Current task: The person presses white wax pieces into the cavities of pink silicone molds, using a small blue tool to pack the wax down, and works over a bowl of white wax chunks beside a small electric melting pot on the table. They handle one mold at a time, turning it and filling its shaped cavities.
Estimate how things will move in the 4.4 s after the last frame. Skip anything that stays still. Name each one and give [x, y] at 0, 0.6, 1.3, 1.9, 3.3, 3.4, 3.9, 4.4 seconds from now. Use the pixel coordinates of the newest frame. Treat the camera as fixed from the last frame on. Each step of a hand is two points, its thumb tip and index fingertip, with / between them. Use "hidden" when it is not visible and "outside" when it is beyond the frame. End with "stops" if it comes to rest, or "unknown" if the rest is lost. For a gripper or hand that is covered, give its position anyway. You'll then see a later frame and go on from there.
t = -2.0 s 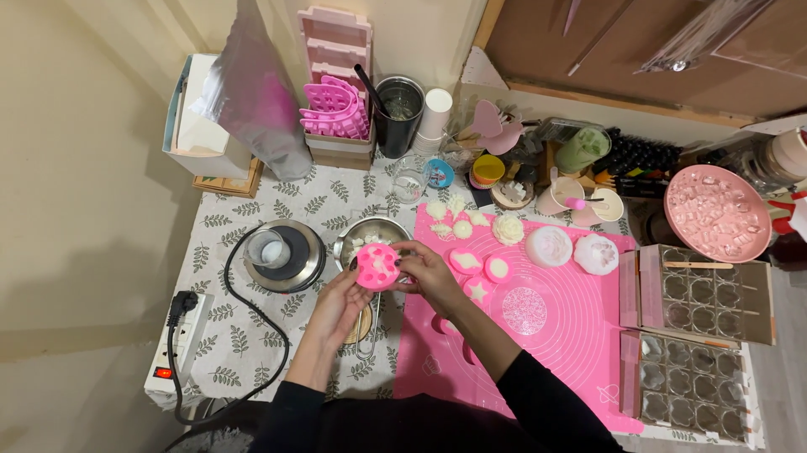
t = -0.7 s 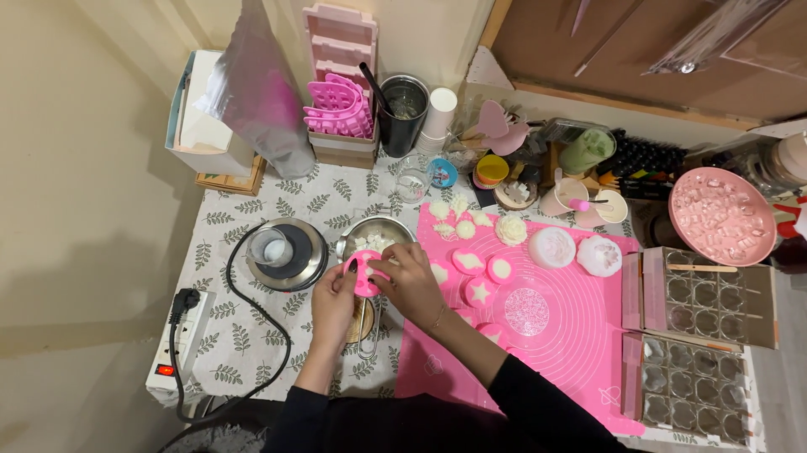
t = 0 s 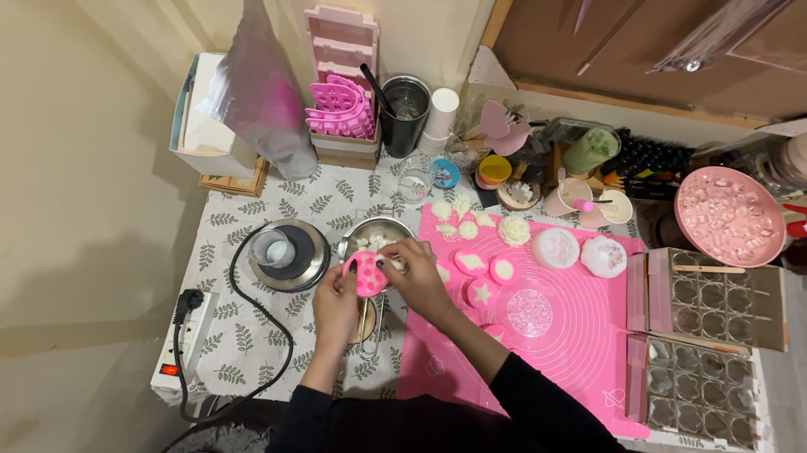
round pink multi-cavity silicone mold: [367, 273] [361, 276] [340, 281] [341, 271] [354, 275] [356, 276] [360, 275] [356, 269]
small blue-handled tool: hidden hidden hidden hidden hidden hidden [558, 166] [439, 267]
left hand: [353, 273]/[353, 268] [344, 281]/[346, 274] [322, 266]/[338, 263] [322, 254]/[341, 254] [330, 256]/[353, 257] [333, 259]/[354, 259] [337, 266]/[365, 260] [328, 256]/[349, 246]
right hand: [384, 266]/[382, 255] [402, 248]/[389, 246] [388, 255]/[385, 249] [517, 176]/[522, 170] [503, 121]/[503, 124] [510, 118]/[512, 120] [581, 195]/[576, 194] [456, 286]/[436, 280]

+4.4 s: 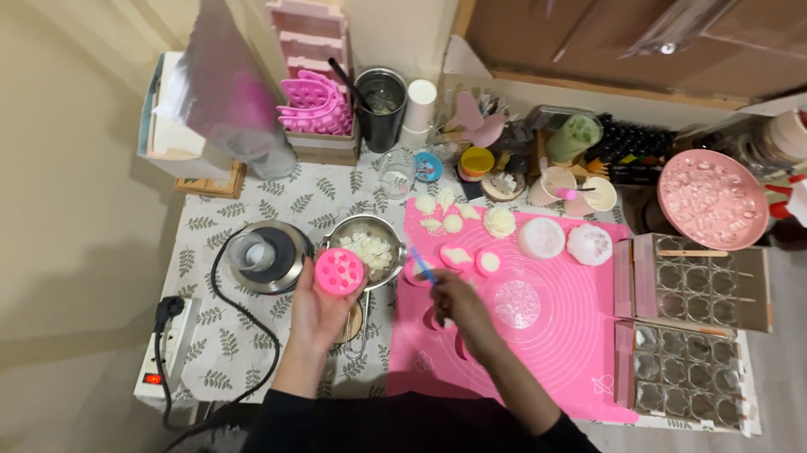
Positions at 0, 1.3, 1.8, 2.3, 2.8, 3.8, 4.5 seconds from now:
small blue-handled tool: [422, 266] [364, 291] [365, 287] [369, 279] [370, 283] [380, 275] [373, 289]
left hand: [309, 260]/[330, 249] [314, 258]/[322, 243] [317, 259]/[321, 246] [314, 256]/[320, 242] [322, 260]/[326, 246] [331, 258]/[346, 254] [330, 255]/[357, 256]
right hand: [441, 284]/[420, 278] [386, 308]/[379, 297] [385, 304]/[379, 296] [393, 297]/[387, 292] [388, 297]/[381, 290] [390, 283]/[390, 279] [390, 296]/[383, 285]

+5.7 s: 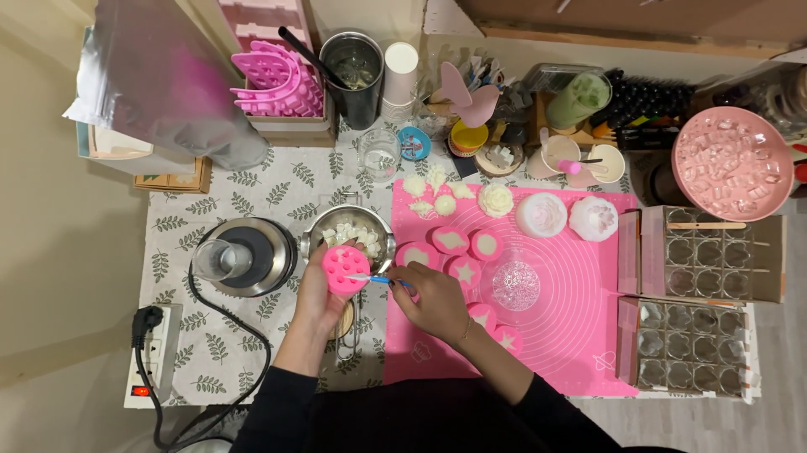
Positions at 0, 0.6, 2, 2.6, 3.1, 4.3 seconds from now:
round pink multi-cavity silicone mold: [345, 271] [349, 272] [344, 265] [332, 258] [330, 257] [308, 278]
small blue-handled tool: [376, 279] [373, 268] [379, 258] [360, 279] [371, 268] [391, 264]
left hand: [324, 246]/[354, 242] [328, 248]/[353, 244] [318, 242]/[339, 247] [305, 241]/[326, 231] [303, 240]/[323, 229] [287, 256]/[310, 248]
right hand: [396, 284]/[389, 277] [389, 275]/[386, 269] [389, 264]/[387, 261] [375, 289]/[371, 282] [384, 278]/[380, 274] [409, 282]/[402, 280]

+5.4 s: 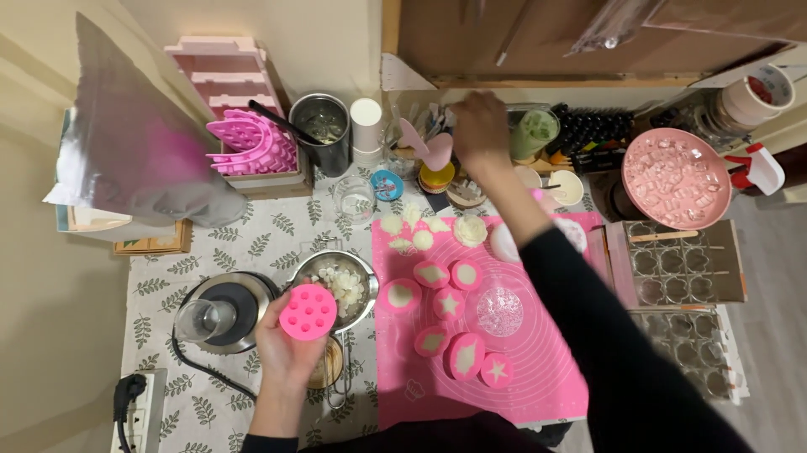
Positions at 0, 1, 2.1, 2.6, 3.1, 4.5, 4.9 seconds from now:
round pink multi-cavity silicone mold: [308, 312] [311, 314] [322, 314] [324, 315] [319, 312] [315, 340] [406, 343]
left hand: [286, 294]/[305, 279] [286, 283]/[332, 274] [300, 289]/[319, 290] [306, 290]/[323, 293] [298, 289]/[312, 290] [292, 313]/[310, 309] [379, 293]/[391, 292]
right hand: [464, 124]/[458, 111] [343, 308]/[338, 296] [343, 294]/[340, 294] [343, 298]/[341, 300] [358, 279]/[354, 278] [355, 287]/[349, 280] [414, 336]/[416, 312]

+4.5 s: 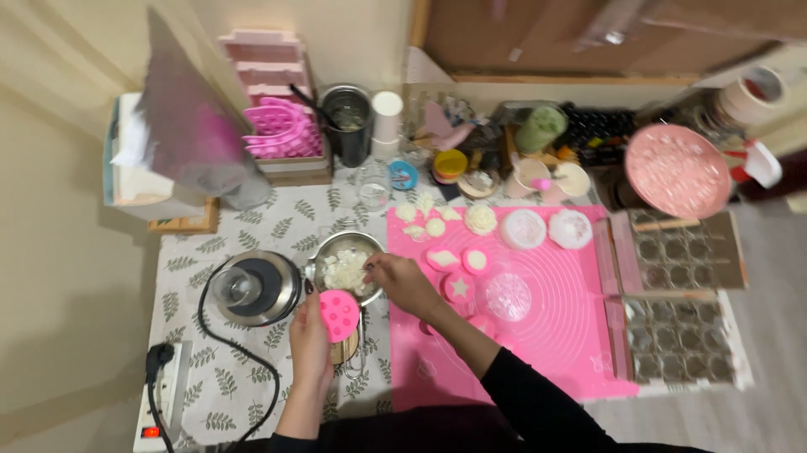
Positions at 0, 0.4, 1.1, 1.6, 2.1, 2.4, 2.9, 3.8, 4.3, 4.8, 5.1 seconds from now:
round pink multi-cavity silicone mold: [337, 315] [425, 316] [525, 272] [550, 263] stops
small clear glass beaker: [236, 287] [236, 287] [236, 287] [236, 287] [236, 287] [233, 282] [240, 281] [354, 256] hidden hidden hidden
long-handled steel melting bowl with wax chunks: [347, 267] [347, 267] [347, 267] [347, 267] [347, 267] [347, 267] [347, 267] [347, 267] [347, 267] [347, 267] [360, 254]
left hand: [313, 293]/[328, 292] [396, 275]/[407, 276] [339, 325]/[340, 320] [290, 359]/[300, 356] [258, 377]/[210, 378] [248, 381]/[200, 379] [209, 374]/[160, 365] [254, 354]/[226, 332] [253, 351]/[229, 326] [313, 342]/[310, 324] [375, 322]/[356, 308]
right hand: [372, 272]/[366, 266] [430, 317]/[431, 296] [532, 274]/[532, 267] [500, 273]/[496, 270] [332, 280]/[320, 253] [261, 293]/[237, 247] [265, 294]/[253, 250] [380, 267]/[363, 229] [385, 263]/[362, 235] [376, 258]/[356, 234] [371, 252]/[352, 234]

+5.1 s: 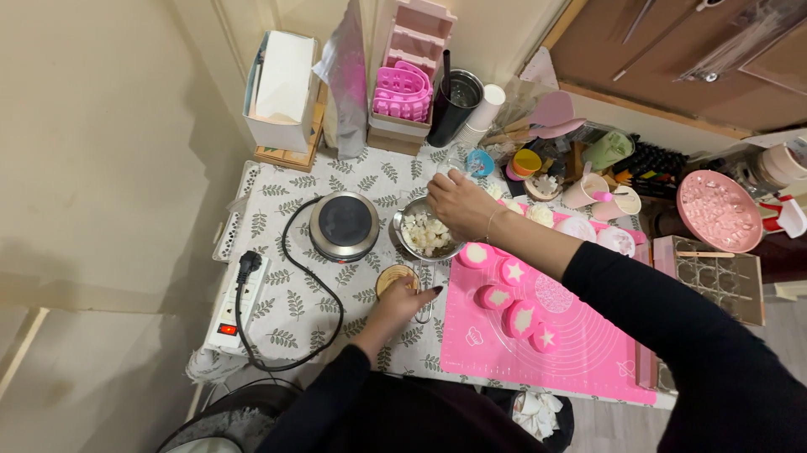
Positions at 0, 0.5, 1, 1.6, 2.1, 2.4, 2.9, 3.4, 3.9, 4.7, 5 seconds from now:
small clear glass beaker: hidden hidden hidden hidden hidden hidden [435, 212] [422, 228] stops
long-handled steel melting bowl with wax chunks: [429, 229] [422, 229] [397, 203] [341, 214] stops
left hand: [432, 293]/[408, 281] [433, 281]/[429, 298] [407, 263]/[405, 277] [350, 270]/[347, 289] [345, 270]/[327, 271] [317, 291]/[257, 263] [287, 279]/[225, 256] [307, 288]/[245, 257] [399, 315]/[401, 302] [477, 303]/[458, 261] [464, 312]/[444, 279]
right hand: [455, 222]/[442, 202] [452, 227]/[441, 207] [429, 203]/[416, 181] [359, 196]/[348, 182] [356, 198]/[347, 186] [370, 211]/[349, 180] [424, 231]/[437, 199] [410, 243]/[433, 217] [462, 294]/[457, 290] [479, 265]/[492, 233] [477, 257]/[487, 229]

